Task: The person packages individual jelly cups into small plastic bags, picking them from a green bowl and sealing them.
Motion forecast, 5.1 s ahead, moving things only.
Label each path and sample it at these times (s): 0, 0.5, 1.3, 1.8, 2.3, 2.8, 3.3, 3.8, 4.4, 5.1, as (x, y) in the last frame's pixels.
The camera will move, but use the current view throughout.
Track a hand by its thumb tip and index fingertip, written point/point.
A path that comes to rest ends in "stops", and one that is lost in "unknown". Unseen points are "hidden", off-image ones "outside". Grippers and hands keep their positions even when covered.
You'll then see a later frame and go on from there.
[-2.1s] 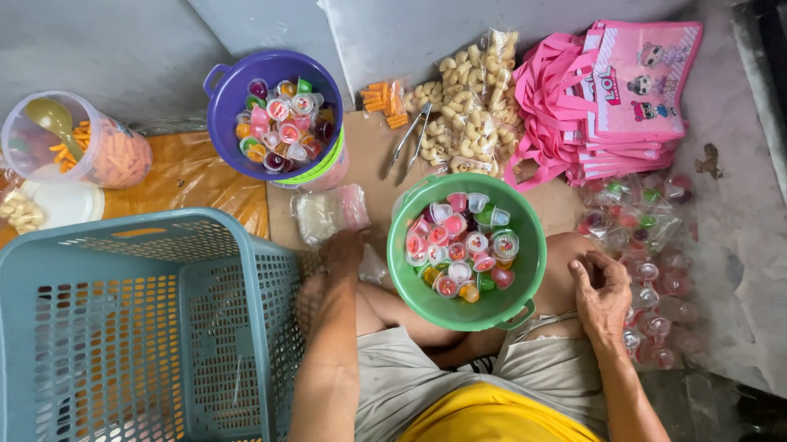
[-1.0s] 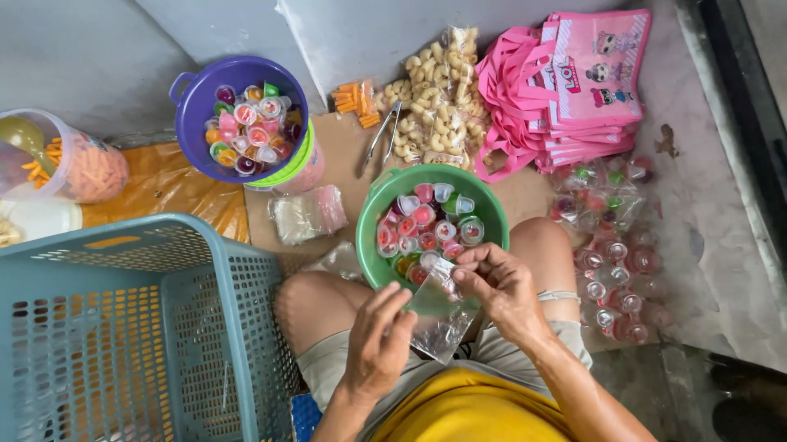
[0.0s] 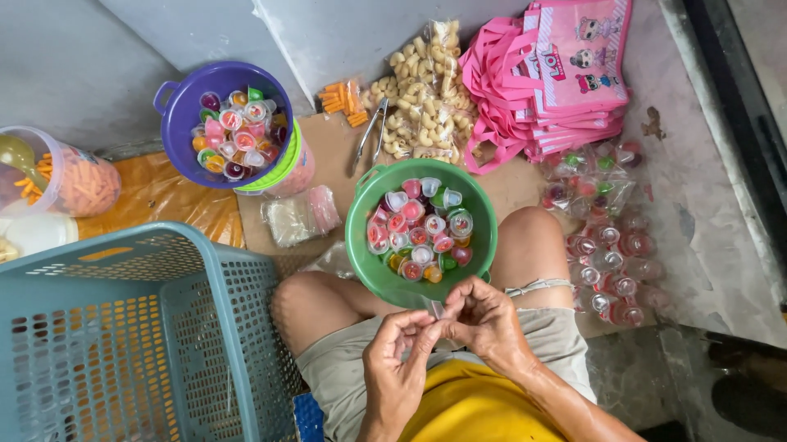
small clear plastic bag: (434, 312) (419, 313) (387, 303) (384, 333) (344, 317) (357, 305) (347, 305) (334, 304) (342, 301) (332, 303)
white jelly cup: (434, 225) (434, 225) (434, 225) (434, 225) (427, 227) (392, 285) (369, 291) (358, 299) (364, 300) (354, 305)
pink jelly cup: hidden hidden hidden (392, 243) (392, 243) (392, 243) (392, 243) (383, 243) (370, 279) (346, 284)
left hand: (436, 337)/(429, 322) (415, 327)/(400, 302) (417, 329)/(404, 323) (401, 338)/(397, 316) (358, 311)/(353, 298) (368, 299)/(364, 294) (358, 304)/(356, 301) (340, 301)/(345, 292) (356, 297)/(355, 286) (340, 297)/(338, 287)
right hand: (440, 331)/(451, 308) (446, 314)/(442, 298) (439, 321)/(429, 303) (417, 315)/(412, 309) (425, 259)/(418, 251) (402, 300)/(397, 277) (380, 287)/(369, 277) (380, 244)/(372, 238) (384, 279)/(384, 279) (429, 265)/(429, 258)

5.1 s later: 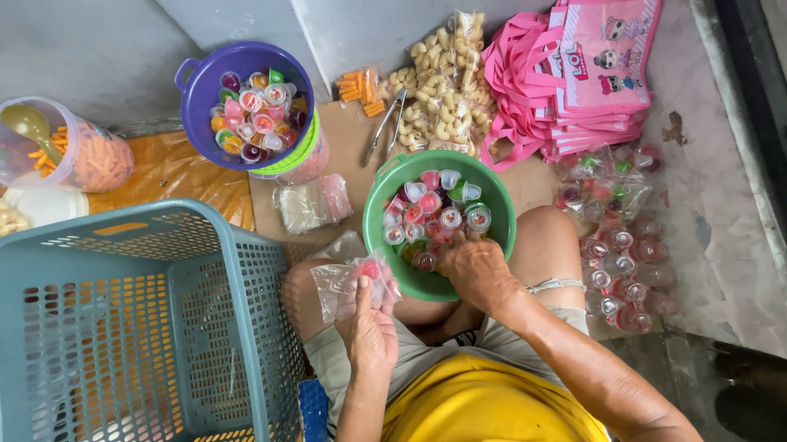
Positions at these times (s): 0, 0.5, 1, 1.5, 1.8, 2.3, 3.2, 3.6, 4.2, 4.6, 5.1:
small clear plastic bag: (354, 286) (365, 287) (370, 283) (375, 283) (378, 281) (385, 282) (387, 283) (391, 280) (414, 277) (422, 269) (422, 270)
white jelly cup: (376, 290) (386, 292) (388, 290) hidden hidden hidden (373, 295) (372, 294) (406, 305) hidden hidden
pink jelly cup: (369, 269) (381, 269) (386, 265) (391, 266) (394, 264) (393, 266) (383, 272) (387, 267) (399, 280) (411, 280) (416, 280)
green jelly cup: hidden hidden (427, 266) (414, 283) (411, 278) (406, 282) (408, 283) (408, 281) (420, 283) (428, 277) (432, 276)
left hand: (364, 281)/(361, 270) (374, 283)/(376, 271) (379, 281)/(382, 268) (401, 285)/(384, 269) (405, 286)/(390, 271) (417, 294)/(399, 274) (397, 284)/(384, 272) (399, 285)/(386, 274) (395, 293)/(385, 270) (411, 263)/(419, 273) (413, 263)/(422, 264)
right hand: (452, 256)/(452, 249) (460, 254)/(464, 255) (441, 263)/(443, 272) (426, 274)/(424, 277) (421, 293)/(424, 283) (417, 301)/(411, 275) (422, 292)/(421, 306) (427, 281)/(418, 278) (433, 273)/(429, 267) (439, 262)/(451, 234) (449, 252)/(461, 235)

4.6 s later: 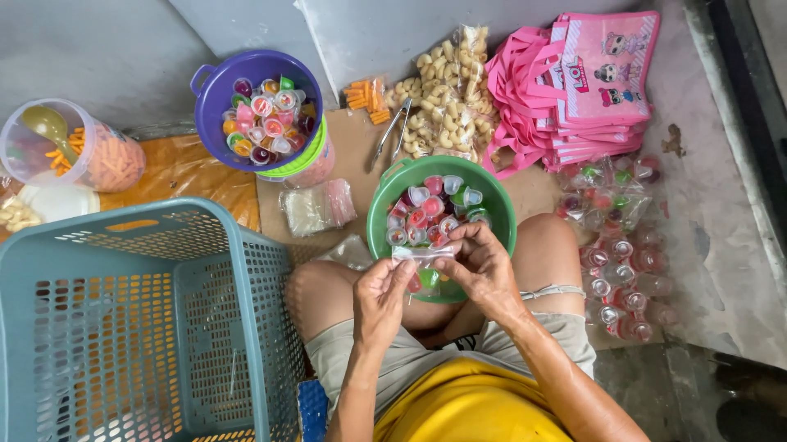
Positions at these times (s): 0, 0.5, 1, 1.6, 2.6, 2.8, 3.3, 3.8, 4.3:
small clear plastic bag: (422, 270) (422, 271) (428, 272) (431, 283) (443, 295) (441, 296) (450, 290) (584, 225) (628, 193)
pink jelly cup: (411, 281) (416, 280) (422, 284) hidden (442, 303) (440, 304) (446, 302) (560, 235) hidden
green jelly cup: (428, 277) (432, 277) (438, 280) (442, 291) (460, 303) (459, 306) (464, 301) (586, 234) (633, 198)
left hand: (411, 263)/(419, 273) (413, 263)/(422, 264) (417, 266)/(426, 267) (433, 284)/(410, 259) (416, 296)/(395, 270) (409, 296)/(396, 280) (439, 289)/(446, 284) (370, 262)/(363, 242) (349, 246)/(345, 238)
right hand: (438, 263)/(450, 236) (448, 254)/(460, 237) (444, 258)/(459, 235) (453, 279)/(468, 257) (469, 291)/(486, 278) (470, 289)/(485, 278) (487, 288)/(494, 259) (595, 244)/(595, 230) (579, 260)/(591, 258)

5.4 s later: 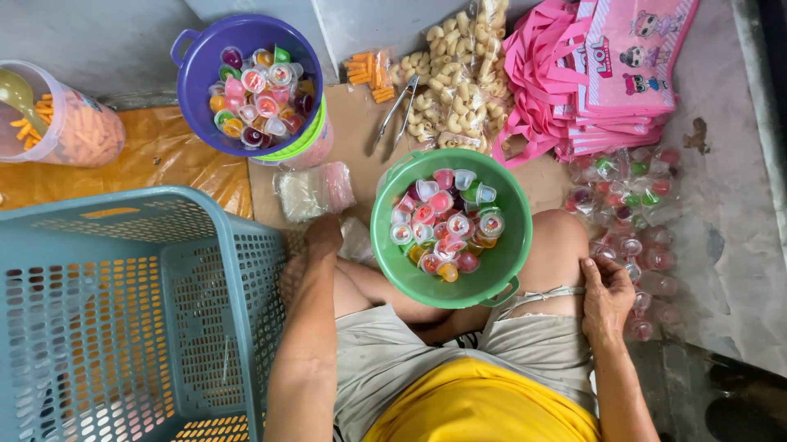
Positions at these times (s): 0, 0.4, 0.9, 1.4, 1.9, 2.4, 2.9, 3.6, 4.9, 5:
small clear plastic bag: (350, 239) (312, 205) (384, 274) (378, 290) (372, 282) (388, 279) (386, 287) (394, 293) (369, 285) (365, 285)
white jelly cup: (486, 194) (486, 194) (486, 194) (486, 194) (478, 190) (473, 222) (442, 281) (421, 286) (392, 270) (388, 270)
left hand: (334, 233)/(332, 227) (305, 218)/(296, 210) (372, 287)/(357, 275) (396, 293)/(379, 272) (387, 287)/(372, 266) (403, 293)/(372, 257) (405, 293)/(391, 283) (420, 303)/(405, 276) (384, 285)/(379, 263) (379, 282)/(377, 261)
right hand: (587, 258)/(598, 259) (597, 258)/(614, 254) (429, 311)/(436, 283) (492, 233)/(490, 228) (477, 202)/(480, 190) (476, 236)/(470, 215) (446, 299)/(449, 281) (435, 314)/(440, 301) (437, 277)/(423, 263) (431, 274)/(418, 255)

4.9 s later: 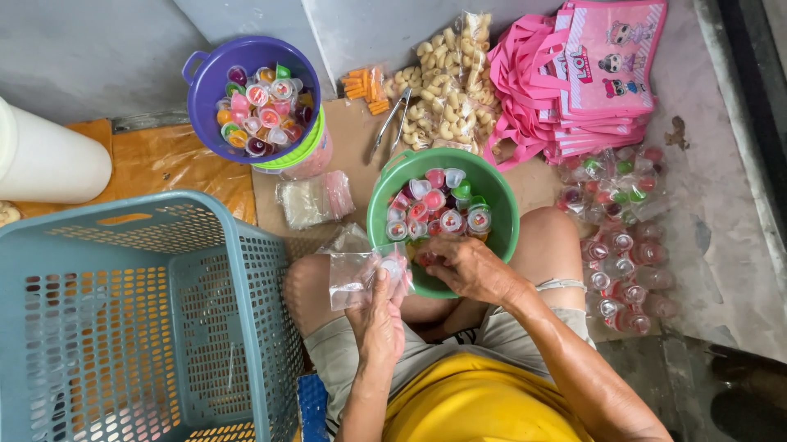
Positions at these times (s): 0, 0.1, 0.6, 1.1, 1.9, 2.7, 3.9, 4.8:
small clear plastic bag: (369, 277) (365, 278) (360, 279) (365, 277) (372, 274) (352, 285) (367, 279) (387, 278)
white jelly cup: (391, 266) (388, 266) (382, 269) (387, 265) (393, 263) (370, 270) (383, 266) (401, 265)
orange jelly cup: hidden hidden (416, 261) (427, 262) (418, 277) (389, 289) (388, 288) (404, 286)
green jelly cup: (477, 203) (477, 203) (477, 203) (477, 203) (477, 203) (477, 203) (469, 201) (421, 273)
left hand: (383, 277)/(378, 257) (378, 274)/(376, 256) (369, 275)/(370, 259) (381, 274)/(382, 258) (389, 277)/(383, 258) (384, 291)/(368, 262) (378, 282)/(381, 268) (409, 286)/(400, 269)
right hand: (434, 268)/(420, 255) (428, 266)/(415, 249) (417, 264)/(410, 258) (438, 275)/(426, 254) (425, 292)/(418, 273) (401, 299)/(394, 283) (471, 208)/(472, 201) (431, 287)/(427, 268)

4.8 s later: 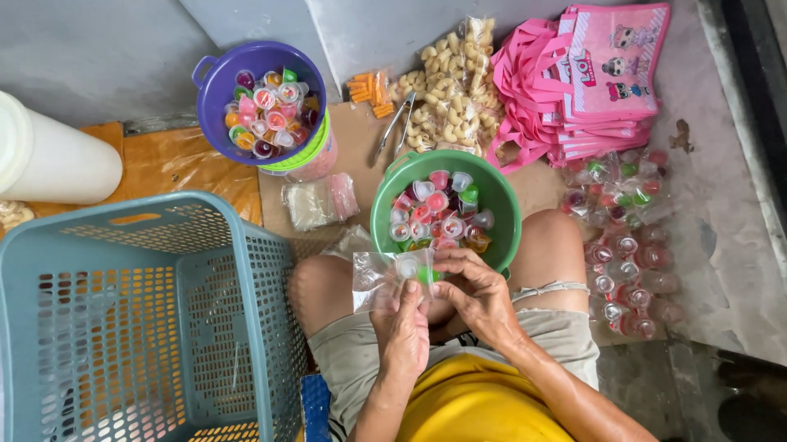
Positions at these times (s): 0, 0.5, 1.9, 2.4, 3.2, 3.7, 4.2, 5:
small clear plastic bag: (392, 280) (400, 277) (438, 288) (442, 258) (448, 257) (447, 258) (458, 266) (474, 293)
white jelly cup: (407, 266) (414, 264) (434, 295) hidden hidden hidden hidden hidden
orange jelly cup: (409, 288) (418, 287) (454, 290) (452, 266) (457, 266) (459, 266) (468, 276) (487, 303)
green jelly cup: (427, 275) (435, 270) hidden (439, 266) hidden hidden (456, 277) (478, 303)
left hand: (414, 288)/(406, 271) (423, 288)/(422, 289) (438, 285)/(439, 279) (439, 255)/(437, 250) (454, 259)/(439, 240) (457, 260)/(435, 233) (453, 269)/(430, 240) (468, 295)/(443, 271)
right hand: (436, 289)/(433, 270) (449, 284)/(445, 274) (458, 277)/(455, 265) (462, 243)/(472, 225) (458, 254)/(468, 235) (461, 253)/(473, 235) (475, 261)/(491, 250) (489, 291)/(498, 278)

